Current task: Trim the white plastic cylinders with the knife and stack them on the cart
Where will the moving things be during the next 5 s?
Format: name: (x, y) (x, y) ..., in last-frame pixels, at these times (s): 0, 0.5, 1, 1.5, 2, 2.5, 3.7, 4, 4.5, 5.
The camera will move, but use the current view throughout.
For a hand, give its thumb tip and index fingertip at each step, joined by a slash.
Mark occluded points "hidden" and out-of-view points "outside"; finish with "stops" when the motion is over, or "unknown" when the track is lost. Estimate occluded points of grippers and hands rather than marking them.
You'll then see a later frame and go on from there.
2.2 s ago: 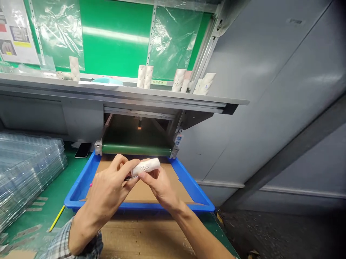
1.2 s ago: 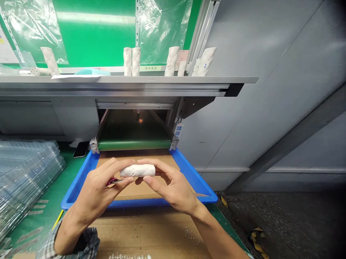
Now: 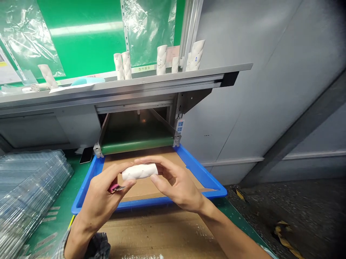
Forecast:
white plastic cylinder: (140, 171) (139, 172) (140, 172) (143, 172) (140, 182) (140, 184) (138, 180) (140, 181) (141, 181) (141, 177)
pink utility knife: (115, 188) (113, 186) (114, 188) (123, 172) (110, 191) (110, 191) (110, 193) (111, 193) (113, 195) (129, 189)
left hand: (132, 177)/(134, 165) (131, 177)/(133, 164) (132, 178)/(134, 166) (123, 174)/(124, 180) (144, 187)/(128, 188) (146, 188)/(127, 190) (143, 184)/(128, 190) (143, 185)/(128, 192) (144, 185)/(132, 193) (139, 183)/(134, 194)
right hand: (148, 176)/(139, 162) (146, 177)/(139, 163) (144, 179)/(139, 163) (145, 177)/(136, 165) (142, 187)/(132, 178) (144, 189)/(132, 181) (142, 185)/(136, 172) (140, 185)/(138, 173) (143, 182)/(142, 175) (142, 178)/(141, 169)

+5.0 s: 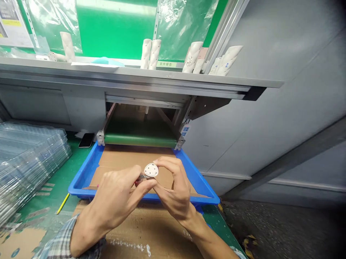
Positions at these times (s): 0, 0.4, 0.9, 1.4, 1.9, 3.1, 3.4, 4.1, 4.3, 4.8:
white plastic cylinder: (151, 170) (153, 166) (150, 169) (151, 168) (151, 171) (152, 175) (148, 180) (151, 168) (153, 165) (148, 172)
pink utility knife: (136, 180) (119, 174) (116, 175) (117, 176) (126, 177) (125, 179) (128, 185) (124, 169) (128, 164) (115, 176)
left hand: (149, 176)/(139, 185) (141, 171)/(149, 155) (140, 173)/(149, 161) (141, 171)/(148, 161) (139, 173)/(149, 164) (146, 177)/(152, 161) (152, 184)/(162, 170) (140, 164)/(135, 163) (133, 161)/(131, 168) (152, 178)/(129, 181)
right hand: (150, 172)/(154, 163) (152, 171)/(154, 157) (152, 173)/(150, 160) (152, 174)/(148, 158) (153, 178)/(150, 162) (154, 183)/(161, 152) (152, 185)/(156, 153) (158, 161)/(146, 148) (151, 169)/(146, 155) (145, 176)/(140, 159)

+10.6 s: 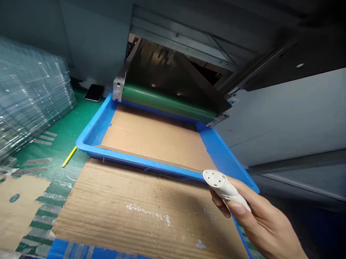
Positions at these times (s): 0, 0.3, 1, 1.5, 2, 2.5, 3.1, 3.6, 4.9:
white plastic cylinder: (226, 190) (231, 164) outside (300, 100) (282, 101) (291, 102) (306, 103) (323, 99) (317, 98)
pink utility knife: hidden (56, 238) hidden (221, 102) (219, 101) (224, 100) (237, 106) (236, 103) (237, 97)
right hand: (223, 198)/(205, 176) (229, 185)/(220, 140) unknown

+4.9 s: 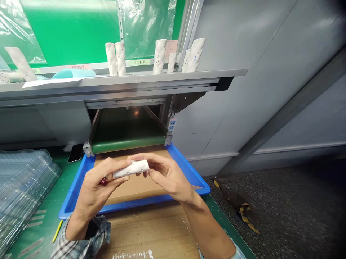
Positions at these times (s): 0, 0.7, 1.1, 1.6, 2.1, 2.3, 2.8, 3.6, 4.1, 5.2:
white plastic cylinder: (131, 169) (132, 168) (132, 168) (132, 169) (131, 168) (131, 168) (131, 168) (134, 162) (133, 167) (134, 167)
pink utility knife: (105, 180) (106, 179) (106, 181) (106, 180) (105, 180) (105, 179) (106, 180) (109, 166) (95, 183) (114, 176)
left hand: (126, 176)/(130, 161) (126, 176)/(130, 162) (127, 176)/(131, 162) (127, 176)/(131, 162) (127, 176)/(130, 162) (127, 177)/(130, 163) (126, 176)/(129, 162) (113, 165)/(118, 150) (129, 173)/(124, 161) (127, 172)/(126, 160)
right hand: (144, 172)/(131, 160) (143, 170)/(131, 159) (143, 169)/(132, 159) (143, 171)/(131, 159) (143, 171)/(131, 159) (143, 170)/(132, 159) (142, 172)/(131, 157) (140, 166)/(135, 155) (139, 170)/(132, 160) (140, 171)/(135, 158)

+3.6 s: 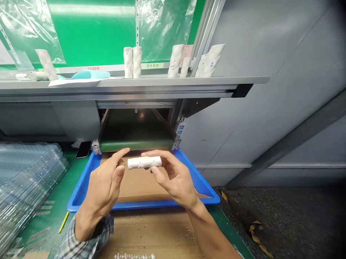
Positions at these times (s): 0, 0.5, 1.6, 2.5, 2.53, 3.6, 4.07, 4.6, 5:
white plastic cylinder: (144, 163) (144, 167) (145, 168) (142, 167) (142, 167) (140, 174) stops
pink utility knife: (119, 165) (105, 180) (124, 174) (117, 178) (117, 178) (111, 179) (109, 181) stops
left hand: (124, 164)/(129, 150) (139, 174)/(134, 161) (137, 173)/(136, 161) (134, 170)/(134, 160) (134, 171)/(135, 160) (142, 180)/(130, 178) (141, 178)/(128, 183) stops
right hand: (151, 167)/(147, 156) (149, 171)/(143, 161) (150, 172)/(147, 159) (147, 175)/(144, 156) (147, 175)/(144, 156) (144, 178)/(134, 167) (144, 177)/(135, 167) (143, 178)/(136, 167) (143, 179)/(137, 166)

